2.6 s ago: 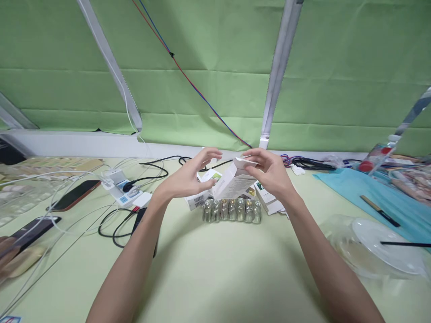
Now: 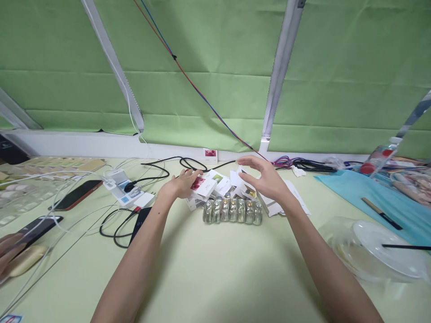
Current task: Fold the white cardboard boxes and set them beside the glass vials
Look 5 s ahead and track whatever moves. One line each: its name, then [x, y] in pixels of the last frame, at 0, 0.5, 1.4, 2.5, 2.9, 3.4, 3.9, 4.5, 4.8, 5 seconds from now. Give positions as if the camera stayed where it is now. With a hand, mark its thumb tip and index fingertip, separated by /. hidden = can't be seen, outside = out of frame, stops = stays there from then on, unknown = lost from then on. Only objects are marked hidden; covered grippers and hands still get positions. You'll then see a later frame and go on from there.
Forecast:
white box with red flower picture: [203, 185] [203, 185] [193, 181] stops
white box with green flower picture: [268, 192] [268, 192] [268, 192] [268, 192] [268, 190] [268, 189] [269, 185] [273, 169] [266, 171] [262, 172]
left hand: [186, 195]/[202, 178] [183, 194]/[201, 177] [231, 186]/[237, 184] [237, 196]/[240, 196] [238, 195]/[240, 196] [237, 195]/[240, 195] [237, 194]/[239, 195] [239, 188]/[242, 179] [245, 186]/[247, 168] [246, 188]/[249, 167]
right hand: [242, 175]/[237, 164] [244, 172]/[241, 161] [262, 174]/[262, 165] [263, 185]/[270, 179] [263, 185]/[270, 183] [263, 183]/[269, 182] [265, 180]/[270, 179] [271, 160]/[274, 159] [262, 161]/[264, 160] [258, 162]/[260, 160]

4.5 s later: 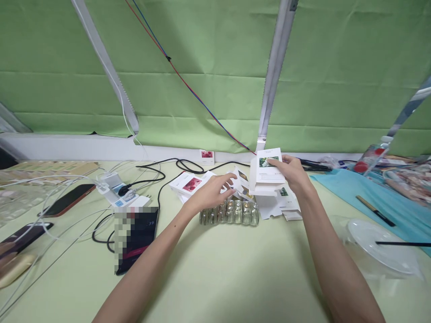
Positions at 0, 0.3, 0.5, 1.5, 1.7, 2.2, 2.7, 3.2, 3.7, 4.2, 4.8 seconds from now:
white box with green flower picture: [268, 170] [261, 172] [257, 173] [250, 175] [250, 174] [234, 162] stops
left hand: [235, 189]/[238, 181] [241, 187]/[243, 169] [243, 190]/[245, 169] [244, 196]/[248, 172] [244, 195]/[247, 171] [230, 176]/[230, 157] stops
right hand: [267, 161]/[270, 160] [258, 162]/[260, 161] [254, 163]/[256, 161] [247, 163]/[252, 160] [248, 161]/[252, 159] [250, 167]/[249, 149] [247, 173]/[241, 157] [246, 172]/[241, 156] stops

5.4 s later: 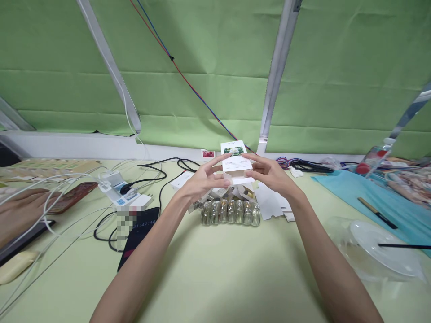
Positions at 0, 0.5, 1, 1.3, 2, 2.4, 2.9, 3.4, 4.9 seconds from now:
left hand: [231, 184]/[233, 155] [232, 184]/[232, 155] [231, 179]/[231, 156] [231, 176]/[232, 155] [233, 174]/[233, 154] [233, 175]/[233, 152] stops
right hand: [245, 173]/[240, 156] [244, 173]/[240, 155] [247, 173]/[241, 155] [248, 173]/[241, 155] [250, 174]/[242, 154] [251, 174]/[242, 153] [254, 176]/[243, 153] [256, 179]/[245, 153] [250, 179]/[243, 154]

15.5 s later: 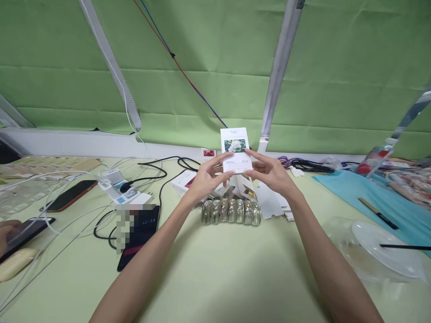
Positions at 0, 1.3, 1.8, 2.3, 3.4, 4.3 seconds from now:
white box with green flower picture: [236, 151] [229, 168] [233, 170] [232, 174] [232, 174] [233, 170]
left hand: [235, 173]/[235, 156] [228, 167]/[221, 152] [230, 170]/[230, 162] [227, 173]/[227, 167] [228, 162]/[225, 159] [223, 163]/[221, 148]
right hand: [245, 172]/[243, 150] [245, 186]/[242, 159] [243, 183]/[238, 165] [243, 188]/[235, 169] [230, 194]/[230, 153] [229, 188]/[238, 149]

